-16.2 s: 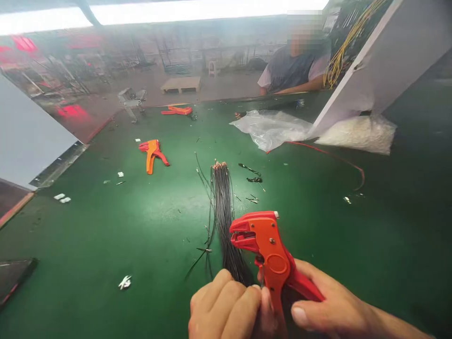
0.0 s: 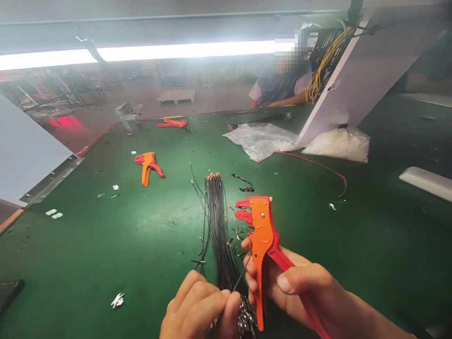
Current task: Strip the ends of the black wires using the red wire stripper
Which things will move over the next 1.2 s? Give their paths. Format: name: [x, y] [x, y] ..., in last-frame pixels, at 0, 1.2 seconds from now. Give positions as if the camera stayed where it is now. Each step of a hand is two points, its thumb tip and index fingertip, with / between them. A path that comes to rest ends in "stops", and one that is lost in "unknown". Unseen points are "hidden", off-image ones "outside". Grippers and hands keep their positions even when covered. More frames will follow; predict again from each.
red and orange wire stripper: [264, 240] [256, 262]
left hand: [228, 288]/[236, 306] [219, 294]/[229, 338]
right hand: [281, 288]/[250, 248] [266, 309]/[244, 298]

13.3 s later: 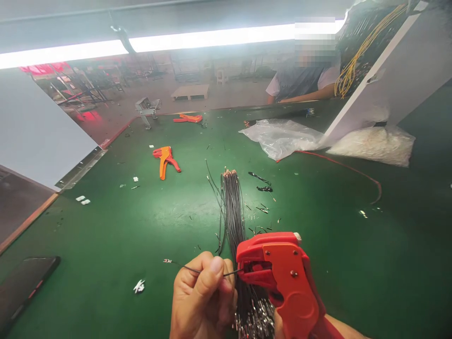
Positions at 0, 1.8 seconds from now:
single black wire: [208, 274] [196, 274]
right hand: [262, 305]/[239, 289] [253, 308]/[233, 292]

